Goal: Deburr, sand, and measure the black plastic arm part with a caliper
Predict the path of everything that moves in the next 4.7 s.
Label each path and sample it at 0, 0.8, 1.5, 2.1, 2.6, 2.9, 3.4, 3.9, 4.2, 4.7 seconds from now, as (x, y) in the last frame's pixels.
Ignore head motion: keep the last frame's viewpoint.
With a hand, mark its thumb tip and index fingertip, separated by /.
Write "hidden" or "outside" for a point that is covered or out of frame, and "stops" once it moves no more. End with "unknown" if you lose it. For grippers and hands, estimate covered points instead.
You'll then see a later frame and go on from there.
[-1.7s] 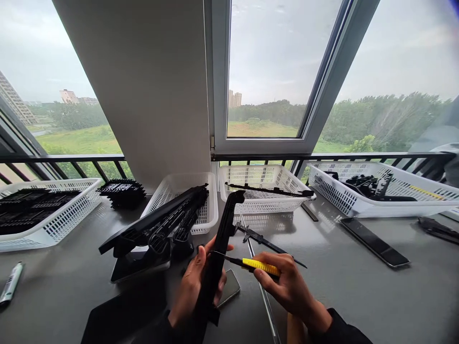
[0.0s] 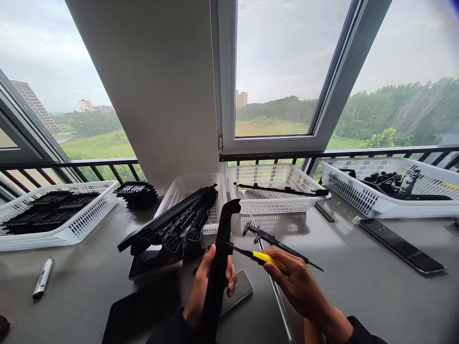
long black plastic arm part: (217, 279) (214, 287) (204, 300) (254, 305) (261, 300) (264, 308) (271, 307) (272, 312) (271, 312) (269, 310)
yellow and black utility knife: (264, 259) (272, 256) (278, 268) (278, 250) (276, 251) (274, 260) (272, 263) (269, 264) (274, 267) (268, 267)
left hand: (217, 242)/(235, 235) (225, 249)/(233, 265) (231, 260)/(234, 295) (241, 265)/(258, 263) (253, 282)/(270, 270) (263, 293)/(275, 277) (281, 315)/(287, 289) (291, 337)/(292, 285) (287, 330)/(291, 287) (275, 315)/(285, 281)
right hand: (264, 262)/(257, 262) (271, 258)/(267, 264) (271, 267)/(282, 277) (273, 248)/(282, 265) (275, 251)/(281, 267) (263, 260)/(267, 271) (269, 259)/(276, 284) (267, 255)/(275, 286) (274, 258)/(278, 287) (265, 264)/(279, 286)

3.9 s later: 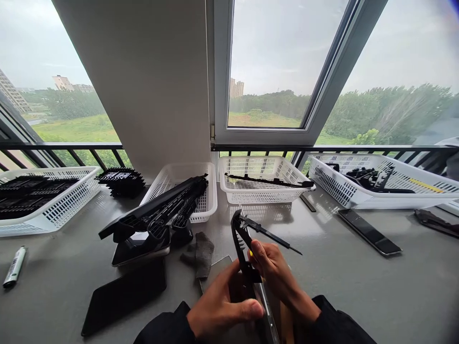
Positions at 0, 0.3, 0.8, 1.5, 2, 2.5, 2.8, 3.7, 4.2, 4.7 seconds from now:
long black plastic arm part: (252, 291) (251, 291) (249, 290) (247, 286) (235, 293) (247, 287) (242, 290) (239, 289) (248, 289) (248, 289)
left hand: (267, 312)/(272, 267) (264, 306)/(271, 269) (255, 293)/(266, 264) (251, 295)/(264, 267) (231, 272)/(251, 302) (255, 295)/(265, 268) (236, 276)/(261, 296) (235, 272)/(261, 294) (252, 293)/(270, 293) (247, 284)/(266, 300)
right hand: (251, 241)/(257, 269) (258, 243)/(259, 270) (249, 249)/(261, 269) (253, 245)/(259, 267) (255, 248)/(266, 266) (250, 244)/(256, 269) (253, 248)/(259, 268) stops

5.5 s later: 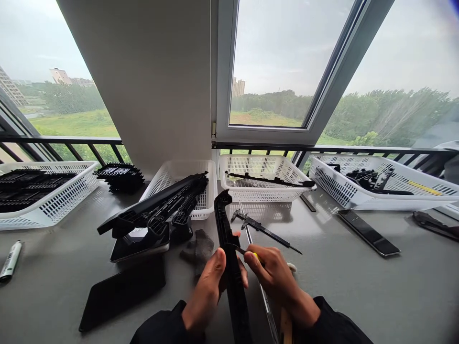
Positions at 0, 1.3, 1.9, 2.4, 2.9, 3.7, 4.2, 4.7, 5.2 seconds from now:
long black plastic arm part: (234, 279) (221, 273) (229, 261) (228, 259) (238, 266) (231, 260) stops
yellow and black utility knife: (253, 255) (250, 265) (245, 256) (247, 255) (258, 253) (253, 262) (264, 245) (262, 256) (261, 255)
left hand: (219, 245)/(242, 238) (206, 235)/(231, 238) (231, 250)/(232, 244) (230, 250)/(233, 244) (244, 283)/(247, 235) (238, 271)/(232, 227) (240, 280)/(241, 232) (239, 277)/(242, 234) (239, 276)/(236, 234)
right hand: (243, 251)/(258, 272) (238, 260)/(255, 277) (242, 253)/(252, 276) (243, 252)/(254, 274) (246, 247)/(253, 267) (239, 258)/(252, 275) (252, 236)/(264, 257) (246, 246)/(256, 270) (246, 245)/(264, 264)

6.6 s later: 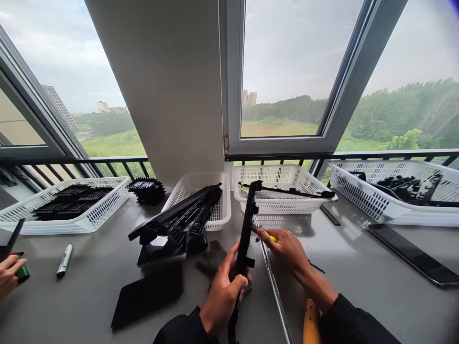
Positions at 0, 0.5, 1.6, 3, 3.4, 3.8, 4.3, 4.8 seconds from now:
long black plastic arm part: (242, 256) (252, 249) (239, 236) (239, 235) (239, 235) (239, 234) (239, 232) (236, 228)
yellow and black utility knife: (270, 238) (277, 233) (267, 249) (267, 248) (264, 253) (260, 258) (257, 265) (257, 265)
left hand: (248, 277)/(244, 240) (251, 289)/(251, 253) (236, 266)/(236, 249) (238, 269)/(237, 254) (235, 269)/(238, 255) unknown
right hand: (256, 229)/(273, 249) (265, 222)/(278, 245) (253, 237)/(272, 260) (251, 240)/(269, 262) (248, 247)/(267, 268) (241, 252)/(261, 269) (237, 260)/(259, 276) (238, 261)/(260, 281)

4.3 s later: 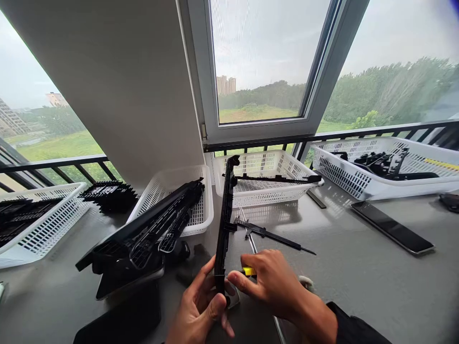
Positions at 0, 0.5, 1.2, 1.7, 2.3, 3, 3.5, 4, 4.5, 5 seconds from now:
long black plastic arm part: (223, 237) (220, 233) (226, 236) (233, 250) (240, 253) (241, 251) (240, 253) (238, 253) (231, 260) (222, 261)
yellow and black utility knife: (247, 271) (247, 273) (252, 263) (260, 254) (262, 246) (262, 245) (260, 247) (259, 249) (255, 255) (252, 263)
left hand: (222, 294)/(221, 256) (221, 289)/(216, 254) (232, 305)/(229, 264) (240, 309)/(229, 263) (200, 267)/(199, 290) (190, 263)/(183, 291) (174, 262)/(166, 284) (174, 263)/(165, 289) (235, 298)/(221, 256) (221, 277)/(221, 255)
right hand: (224, 272)/(251, 283) (224, 275)/(252, 288) (229, 264)/(255, 279) (237, 256)/(243, 242) (244, 249)/(245, 248) (244, 249)/(246, 250) (243, 251)/(244, 250) (243, 251)/(243, 251) (236, 257)/(240, 257) (230, 262)/(244, 272)

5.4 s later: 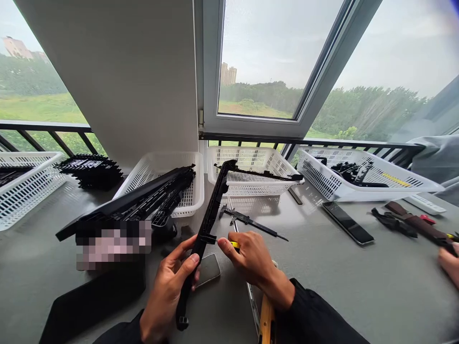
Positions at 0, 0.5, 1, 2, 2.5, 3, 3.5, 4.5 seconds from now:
long black plastic arm part: (203, 239) (204, 243) (211, 247) (217, 246) (214, 257) (207, 262) (206, 264) (200, 262)
yellow and black utility knife: (232, 245) (229, 253) (232, 245) (250, 227) (247, 231) (233, 248) (226, 261) (227, 256)
left hand: (199, 252)/(199, 237) (203, 254)/(202, 240) (206, 259)/(207, 246) (208, 265)/(211, 251) (210, 269)/(214, 250) (202, 273)/(209, 238) (203, 278)/(209, 240) (201, 272)/(198, 233)
right hand: (216, 238)/(237, 256) (211, 249)/(235, 261) (216, 238)/(237, 256) (239, 216)/(254, 239) (234, 223)/(249, 243) (216, 243)/(234, 260) (209, 262)/(223, 272) (211, 254)/(232, 264)

